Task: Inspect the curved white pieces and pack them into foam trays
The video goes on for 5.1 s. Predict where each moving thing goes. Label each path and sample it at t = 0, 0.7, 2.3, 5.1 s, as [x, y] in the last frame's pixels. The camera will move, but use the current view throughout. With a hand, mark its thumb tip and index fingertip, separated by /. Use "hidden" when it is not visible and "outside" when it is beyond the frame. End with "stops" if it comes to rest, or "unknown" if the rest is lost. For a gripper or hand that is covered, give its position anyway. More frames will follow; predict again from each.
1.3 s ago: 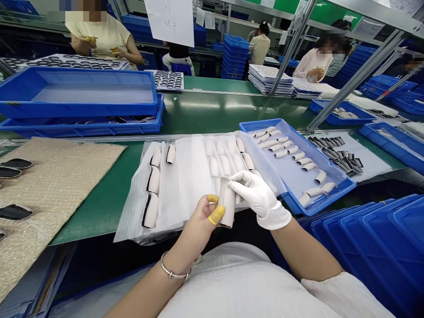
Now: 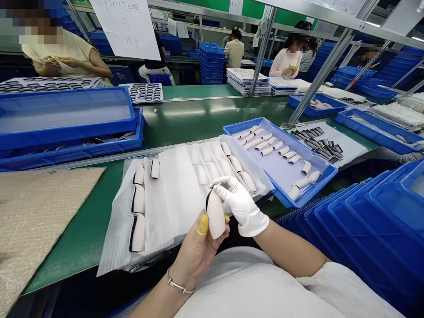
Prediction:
curved white piece with black edge: [215, 214] [187, 190] [161, 194] [156, 192]
left hand: [208, 213]/[221, 212] [163, 227]/[179, 217] [187, 237]/[183, 222] [185, 225]/[185, 209]
right hand: [214, 189]/[213, 185] [178, 168]/[185, 173] [152, 189]/[154, 188] [272, 143]/[271, 143]

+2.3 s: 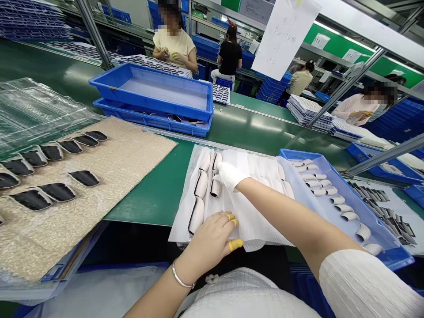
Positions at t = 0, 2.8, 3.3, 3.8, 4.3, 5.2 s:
curved white piece with black edge: hidden [331, 183] [270, 210] [282, 228] [282, 230] [278, 227]
left hand: [242, 244]/[238, 226] [251, 233]/[252, 216] [266, 219]/[259, 204] [280, 231]/[282, 229] [282, 235]/[287, 237] [281, 235]/[284, 243]
right hand: [212, 178]/[214, 178] [342, 189]/[339, 187] [296, 208]/[290, 200] [293, 206]/[285, 210] [293, 207]/[284, 211] [288, 236]/[278, 199]

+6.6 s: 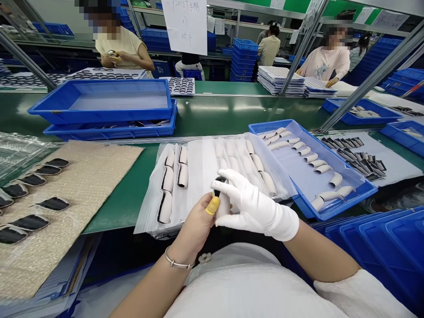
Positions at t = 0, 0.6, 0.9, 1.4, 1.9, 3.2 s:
curved white piece with black edge: [221, 201] [223, 203] [219, 199] [226, 205] [200, 193] [185, 205]
left hand: [220, 194]/[226, 200] [221, 196]/[229, 203] [209, 194]/[227, 201] [219, 201]/[225, 203] [199, 210]/[195, 201] [214, 237]/[219, 227]
right hand: [219, 220]/[212, 185] [218, 231]/[217, 187] [218, 232]/[217, 193] [228, 173]/[229, 167] [196, 174]/[208, 180] [176, 193]/[180, 190]

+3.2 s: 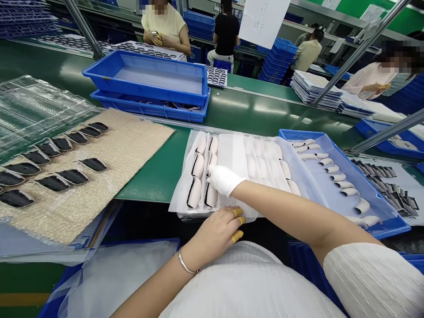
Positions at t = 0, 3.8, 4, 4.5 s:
curved white piece with black edge: [211, 193] hidden hidden [231, 192]
curved white piece with black edge: hidden [333, 163] [320, 149] [262, 190]
right hand: [205, 180]/[208, 178] [331, 160]/[327, 162] [332, 146]/[324, 153] [273, 180]/[268, 180]

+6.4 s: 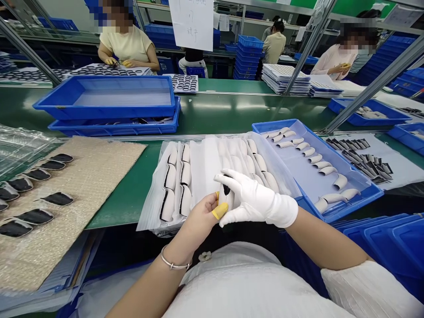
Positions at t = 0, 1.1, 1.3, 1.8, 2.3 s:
left hand: [235, 204]/[234, 199] [217, 196]/[228, 198] [221, 201]/[231, 201] [217, 195]/[227, 196] [220, 198]/[224, 193]
right hand: [221, 227]/[215, 178] [217, 207]/[217, 178] [229, 168]/[232, 153] [222, 207]/[224, 173] [218, 217]/[221, 176]

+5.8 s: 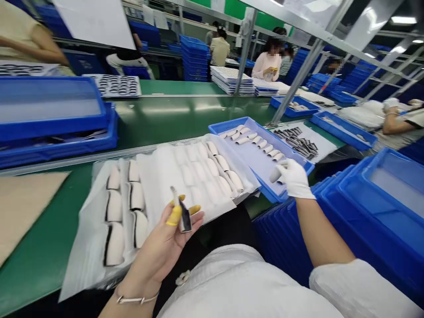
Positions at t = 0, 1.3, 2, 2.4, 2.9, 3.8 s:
curved white piece with black edge: [182, 210] [205, 217] [203, 216] [204, 218] [206, 217] [199, 217]
curved white half shell: [276, 173] [212, 219] [210, 216] [210, 220] [212, 215] [204, 217]
left hand: [180, 205]/[184, 198] [206, 210]/[212, 206] [205, 210]/[209, 206] [208, 212]/[209, 208] [198, 209]/[219, 216] [192, 210]/[205, 214]
right hand: [277, 166]/[277, 164] [205, 196]/[207, 193] [211, 194]/[207, 191] [205, 197]/[209, 202] [208, 186]/[212, 197] [203, 252]/[201, 187]

